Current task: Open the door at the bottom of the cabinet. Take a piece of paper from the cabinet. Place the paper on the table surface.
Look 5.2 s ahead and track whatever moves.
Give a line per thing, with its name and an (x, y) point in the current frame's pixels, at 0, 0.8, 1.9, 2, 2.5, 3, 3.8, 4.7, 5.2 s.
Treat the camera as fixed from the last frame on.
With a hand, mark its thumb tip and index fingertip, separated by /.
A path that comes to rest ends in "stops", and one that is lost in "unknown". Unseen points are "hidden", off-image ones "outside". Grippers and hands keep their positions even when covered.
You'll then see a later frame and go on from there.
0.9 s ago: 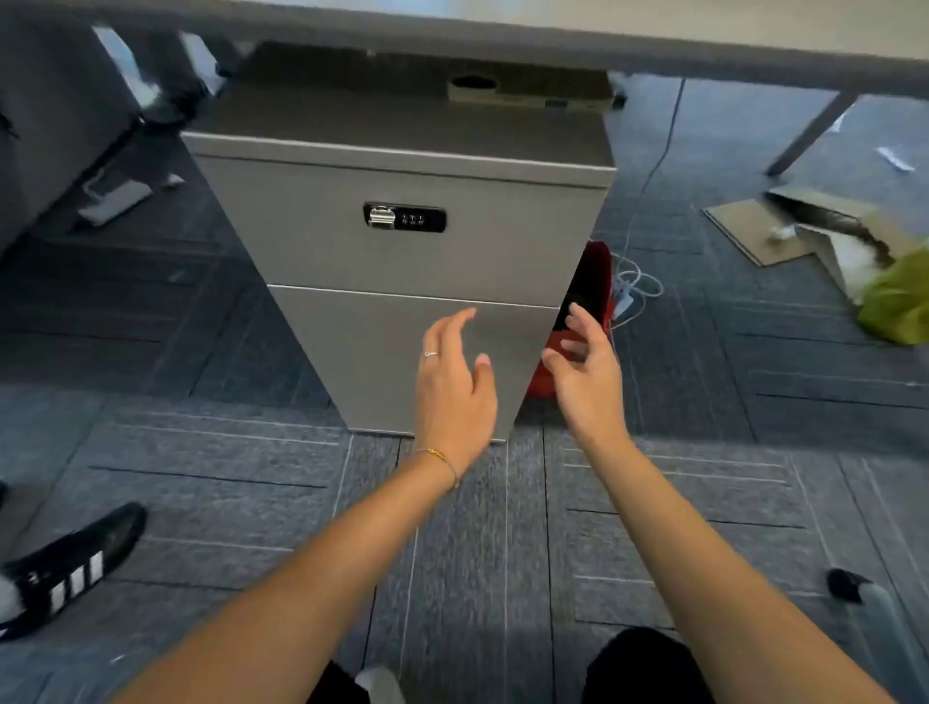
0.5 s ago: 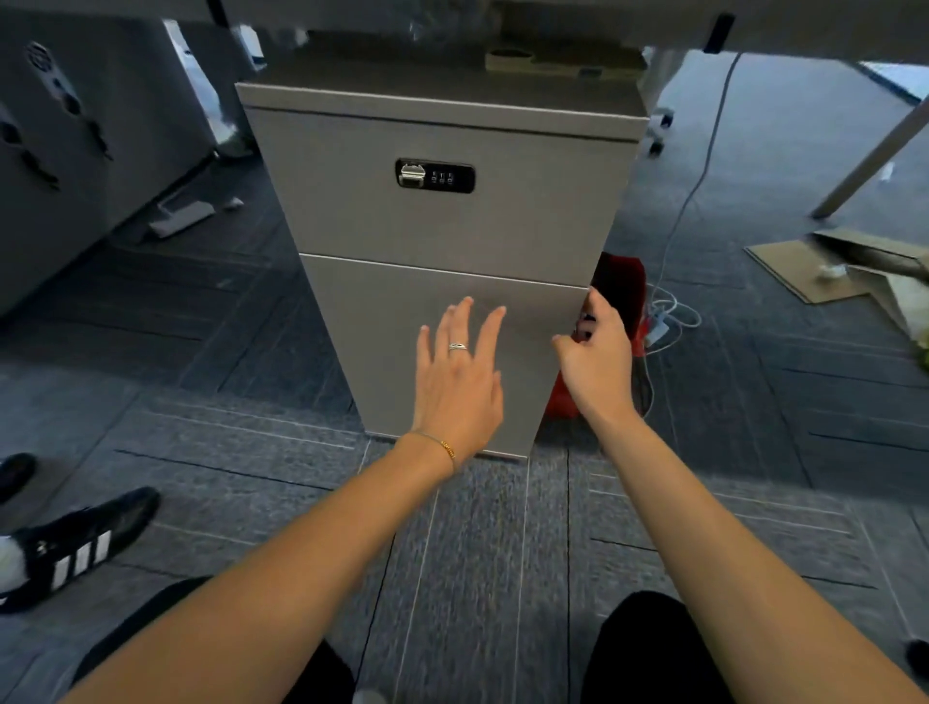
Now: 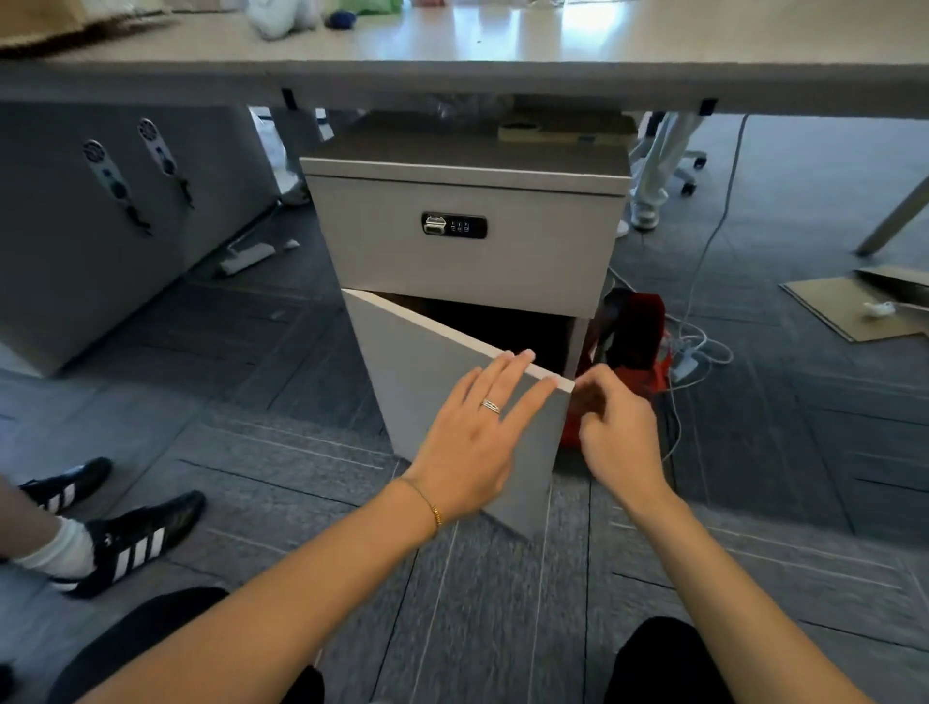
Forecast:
grey hinged cabinet door: (453, 409) (362, 444) (320, 421) stops
white sheet of paper: hidden (483, 390) (483, 390) (483, 391) (475, 429) (477, 437) (460, 480) (383, 136) hidden
left hand: (502, 444)/(543, 374) (381, 482)/(397, 430) (447, 468)/(449, 447) (448, 495)/(449, 470) (444, 484)/(437, 460) (426, 471)/(417, 471) (414, 499)/(420, 481) (268, 405)/(306, 430) outside
right hand: (595, 422)/(571, 400) (464, 456)/(444, 462) (498, 441)/(492, 424) (491, 451)/(488, 422) (490, 504)/(485, 472) (484, 498)/(472, 463) (521, 480)/(535, 465) (627, 385)/(599, 335) outside

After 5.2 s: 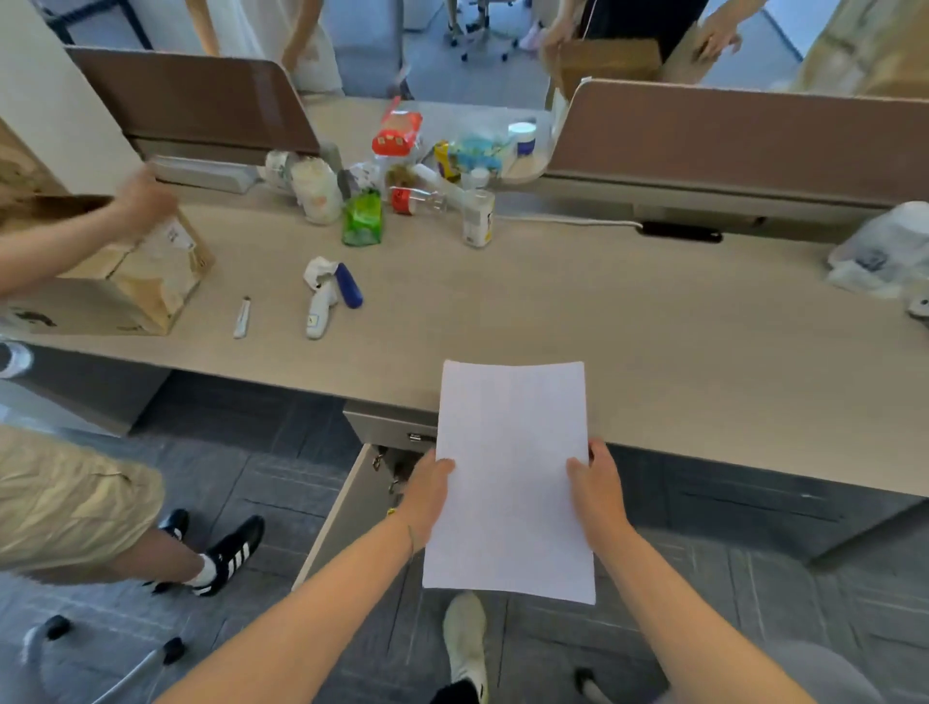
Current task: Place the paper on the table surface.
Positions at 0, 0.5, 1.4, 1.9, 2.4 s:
white sheet of paper: (511, 479) (576, 334) (569, 260) (549, 266) (548, 264)
left hand: (452, 470)/(466, 455) (517, 344)/(533, 322) (519, 265)/(523, 259) (507, 270)/(501, 270) (509, 264)/(493, 257)
right hand: (577, 470)/(567, 442) (639, 347)/(624, 336) (608, 274)/(600, 259) (591, 271)/(582, 256) (585, 269)/(583, 257)

